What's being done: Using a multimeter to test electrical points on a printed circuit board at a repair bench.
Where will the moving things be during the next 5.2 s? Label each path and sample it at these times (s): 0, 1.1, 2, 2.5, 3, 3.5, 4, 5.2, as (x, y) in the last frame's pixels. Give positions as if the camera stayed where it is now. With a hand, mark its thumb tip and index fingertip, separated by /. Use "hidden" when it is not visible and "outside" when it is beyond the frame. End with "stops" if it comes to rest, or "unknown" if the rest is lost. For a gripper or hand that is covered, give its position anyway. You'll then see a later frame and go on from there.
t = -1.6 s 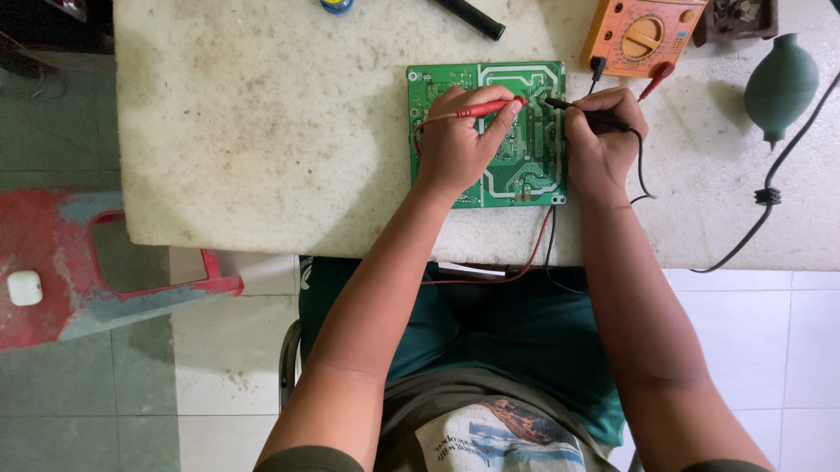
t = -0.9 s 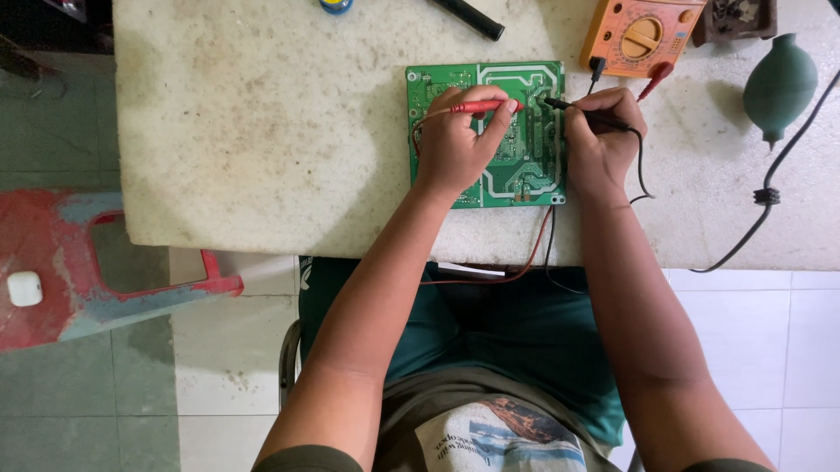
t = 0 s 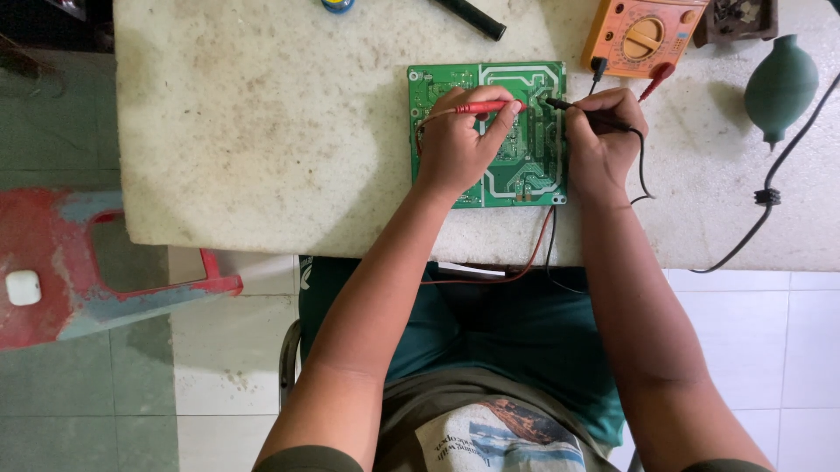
red multimeter probe: (490, 106) (490, 107) (489, 116) (490, 126) (499, 126) stops
black multimeter probe: (587, 114) (590, 122) (590, 122) (589, 122) (589, 123) (588, 122) (589, 122) (602, 131)
left hand: (516, 106)/(516, 106) (517, 107)/(517, 108) (517, 109)/(516, 103) (517, 118)/(514, 120) (526, 119)/(521, 119) stops
right hand: (576, 111)/(583, 113) (576, 124)/(587, 121) (577, 122)/(588, 119) (577, 119)/(584, 118) (576, 118)/(585, 116) (576, 118)/(584, 117) (574, 119)/(583, 118) (585, 127)/(594, 128)

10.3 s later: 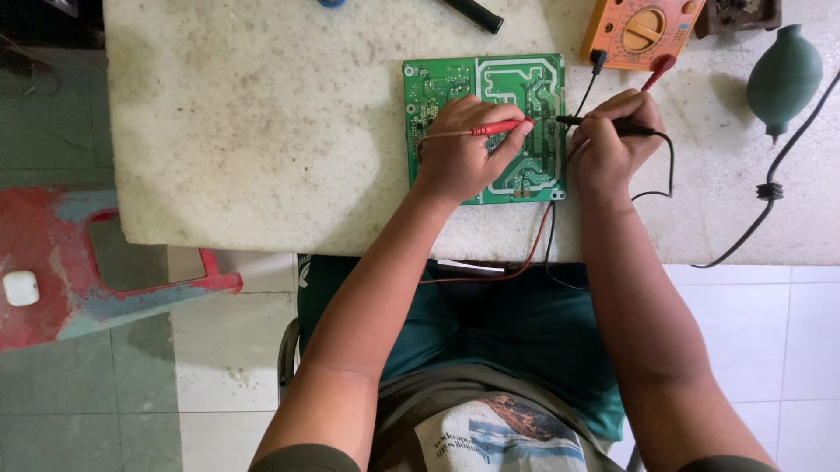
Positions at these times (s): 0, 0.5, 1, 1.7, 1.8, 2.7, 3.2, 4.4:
right hand: (582, 123)/(596, 123) (599, 124)/(614, 127) stops

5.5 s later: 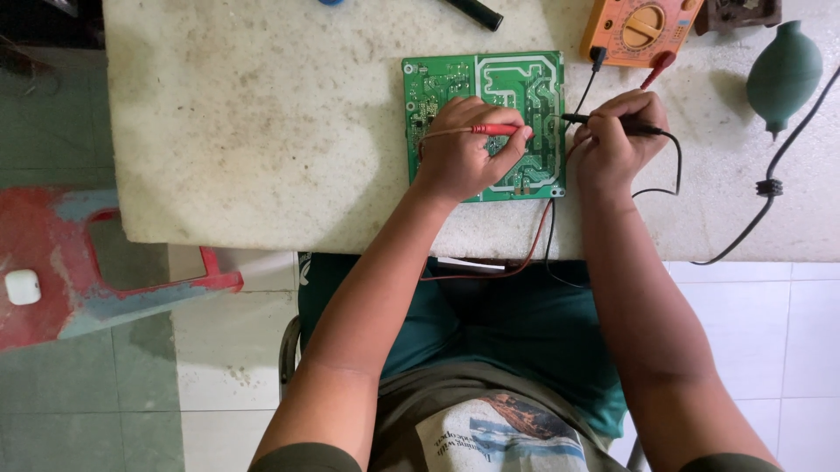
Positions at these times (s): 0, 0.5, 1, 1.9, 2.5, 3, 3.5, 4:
black multimeter probe: (610, 125) (607, 143) (599, 161) stops
right hand: (592, 121)/(603, 123) (589, 142)/(600, 140) (585, 156)/(593, 160) stops

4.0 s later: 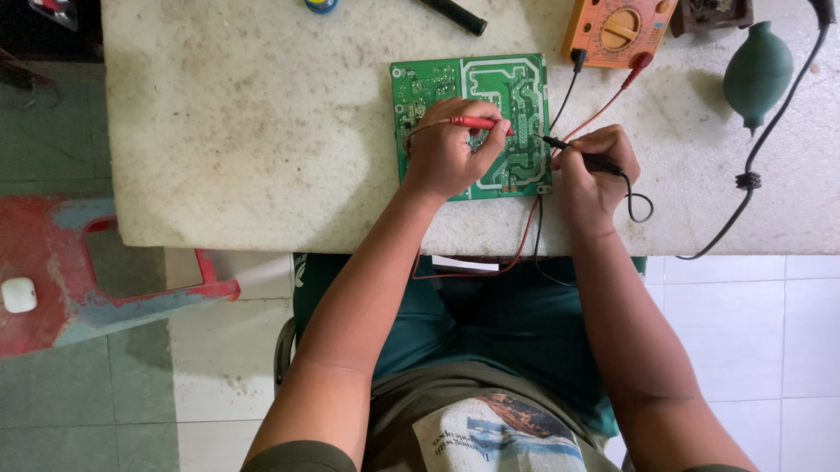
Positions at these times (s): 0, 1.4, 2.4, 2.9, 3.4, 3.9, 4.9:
black multimeter probe: (583, 156) (567, 149) stops
right hand: (571, 150)/(578, 153) (553, 145)/(562, 147) (553, 144)/(561, 145) stops

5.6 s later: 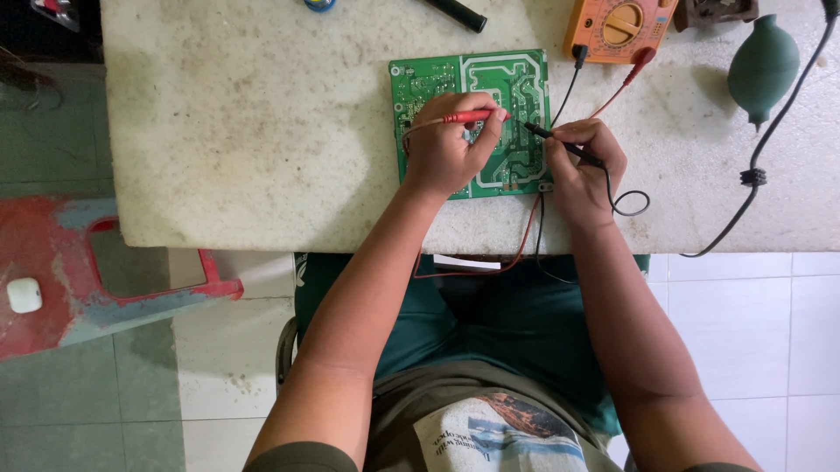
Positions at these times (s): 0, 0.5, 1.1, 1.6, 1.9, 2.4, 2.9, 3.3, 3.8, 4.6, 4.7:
black multimeter probe: (566, 143) (565, 144) (569, 143) (588, 99) (583, 102) (575, 102) stops
right hand: (552, 139)/(559, 138) (551, 140)/(559, 139) (556, 138)/(565, 138) (574, 100)/(585, 96) (570, 100)/(577, 103) (567, 102)/(571, 102) stops

